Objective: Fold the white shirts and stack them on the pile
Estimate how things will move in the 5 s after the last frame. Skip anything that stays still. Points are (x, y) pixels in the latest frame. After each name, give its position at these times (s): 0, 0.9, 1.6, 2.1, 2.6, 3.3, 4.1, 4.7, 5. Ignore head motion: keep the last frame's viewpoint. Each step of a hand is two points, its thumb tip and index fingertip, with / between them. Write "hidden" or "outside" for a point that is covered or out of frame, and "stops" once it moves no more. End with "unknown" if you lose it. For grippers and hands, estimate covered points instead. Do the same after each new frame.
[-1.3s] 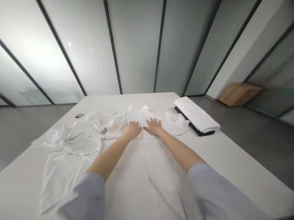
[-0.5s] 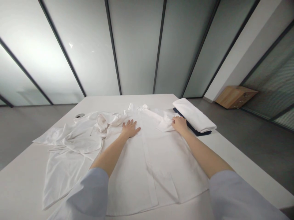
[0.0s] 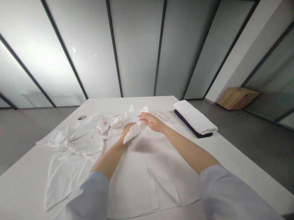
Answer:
left hand: (137, 129)/(136, 125) (147, 133)/(147, 128) (132, 137)/(130, 135) (126, 150)/(132, 144) (129, 134)/(129, 131) unknown
right hand: (145, 120)/(140, 121) (164, 127)/(162, 125) (166, 126)/(165, 122) (165, 124)/(166, 124) (167, 121)/(168, 120) (161, 118)/(162, 119) (157, 121)/(160, 118) (152, 128)/(155, 123) (154, 129)/(155, 125)

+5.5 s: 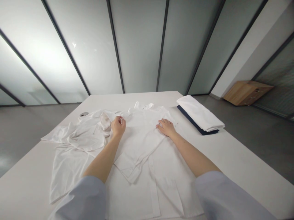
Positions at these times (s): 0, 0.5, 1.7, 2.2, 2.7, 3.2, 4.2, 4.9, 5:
left hand: (122, 120)/(122, 118) (119, 124)/(115, 117) (118, 116)/(115, 110) (138, 127)/(138, 128) (125, 124)/(124, 123) (139, 121)/(141, 120) (130, 126)/(127, 124) (134, 130)/(136, 122) (131, 129)/(133, 121)
right hand: (157, 126)/(158, 122) (157, 126)/(158, 122) (157, 126)/(158, 122) (159, 124)/(158, 122) (159, 125)/(158, 123) (159, 125)/(158, 123) (155, 125)/(153, 124) (162, 114)/(159, 113) (173, 115)/(169, 113)

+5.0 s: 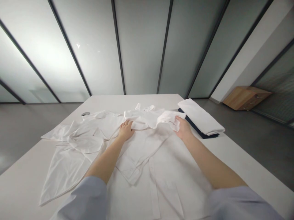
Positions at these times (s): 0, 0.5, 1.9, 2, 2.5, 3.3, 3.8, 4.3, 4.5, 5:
white button-up shirt: (148, 153) (148, 152) (148, 152) (148, 152) (148, 152) (149, 152) (149, 152) (150, 153) (151, 159) (150, 160)
left hand: (131, 130)/(133, 123) (114, 123)/(115, 120) (120, 113)/(120, 112) (120, 114)/(119, 112) (136, 126)/(131, 120) (136, 128)/(131, 121) (137, 130)/(134, 123) (140, 134)/(136, 125) (139, 132)/(135, 128) (139, 128)/(136, 122)
right hand: (173, 117)/(170, 115) (179, 149)/(177, 146) (169, 136)/(168, 130) (169, 136)/(168, 130) (159, 140)/(159, 133) (166, 145)/(170, 150) (170, 143)/(173, 144) (162, 136)/(163, 130) (163, 133)/(167, 131) (156, 128)/(156, 123)

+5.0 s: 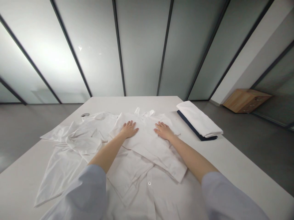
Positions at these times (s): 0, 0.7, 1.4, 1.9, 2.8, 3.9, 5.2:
white button-up shirt: (148, 162) (147, 169) (147, 166) (146, 166) (145, 149) (148, 122) (147, 122)
left hand: (138, 129)/(135, 124) (134, 124)/(131, 124) (129, 121)/(131, 122) (140, 126)/(134, 120) (143, 126)/(139, 120) (142, 128)/(138, 126) (136, 133)/(137, 130)
right hand: (155, 130)/(155, 125) (154, 121)/(154, 120) (159, 120)/(156, 119) (148, 127)/(151, 121) (147, 137)/(149, 130) (152, 127)/(155, 122) (158, 135)/(157, 136)

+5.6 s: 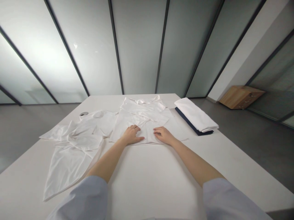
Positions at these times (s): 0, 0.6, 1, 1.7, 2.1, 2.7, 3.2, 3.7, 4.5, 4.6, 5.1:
white button-up shirt: (146, 119) (146, 119) (146, 118) (146, 116) (145, 117) (145, 116) (145, 116) (146, 118) (148, 125) (148, 127) (149, 142)
left hand: (143, 138)/(141, 131) (147, 142)/(146, 136) (140, 136)/(144, 133) (134, 132)/(133, 125) (137, 132)/(139, 126) (138, 129)/(139, 130) (144, 133)/(145, 130) (126, 135)/(130, 134) (121, 116)/(123, 116) (123, 121)/(125, 121) (119, 126)/(123, 126)
right hand: (155, 135)/(153, 134) (150, 142)/(150, 136) (155, 137)/(151, 134) (165, 125)/(165, 124) (165, 124)/(163, 123) (155, 132)/(153, 124) (151, 132)/(151, 128) (169, 135)/(163, 132) (176, 116)/(173, 116) (172, 119)/(170, 120) (180, 129)/(178, 130)

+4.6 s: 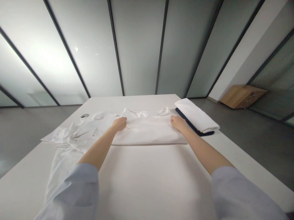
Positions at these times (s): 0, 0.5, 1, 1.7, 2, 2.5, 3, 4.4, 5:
white button-up shirt: (149, 128) (150, 144) (150, 130) (148, 132) (149, 132) (148, 129) (148, 124) (143, 119) (147, 134)
left hand: (124, 123)/(126, 122) (120, 128)/(124, 127) (121, 113)/(122, 112) (138, 125)/(131, 119) (133, 124)/(127, 119) (146, 132)/(142, 130) (147, 129)/(142, 124) (146, 134)/(139, 127) (133, 124)/(129, 121)
right hand: (173, 120)/(171, 121) (181, 130)/(179, 131) (177, 112)/(176, 111) (160, 123)/(164, 120) (169, 122)/(173, 119) (167, 120)/(169, 115) (147, 128)/(149, 124) (156, 123)/(158, 119) (161, 126)/(163, 125)

